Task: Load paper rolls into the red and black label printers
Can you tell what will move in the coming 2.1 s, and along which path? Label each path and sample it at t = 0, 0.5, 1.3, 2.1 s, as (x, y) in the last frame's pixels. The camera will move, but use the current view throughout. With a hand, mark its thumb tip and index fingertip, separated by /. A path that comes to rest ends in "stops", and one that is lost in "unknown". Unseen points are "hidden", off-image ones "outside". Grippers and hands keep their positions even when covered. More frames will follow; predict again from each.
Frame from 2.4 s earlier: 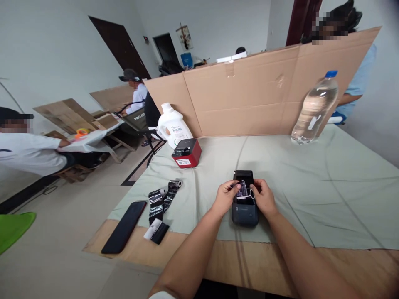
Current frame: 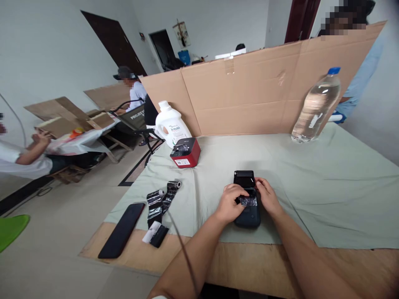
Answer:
black printed paper roll: (247, 200) (248, 210) (245, 216) (245, 216)
left hand: (247, 201)/(250, 197) (257, 232)/(249, 212) (246, 197)/(240, 189) (248, 202)/(241, 188)
right hand: (257, 181)/(253, 180) (263, 178)/(254, 183) (247, 192)/(247, 186) (247, 203)/(243, 185)

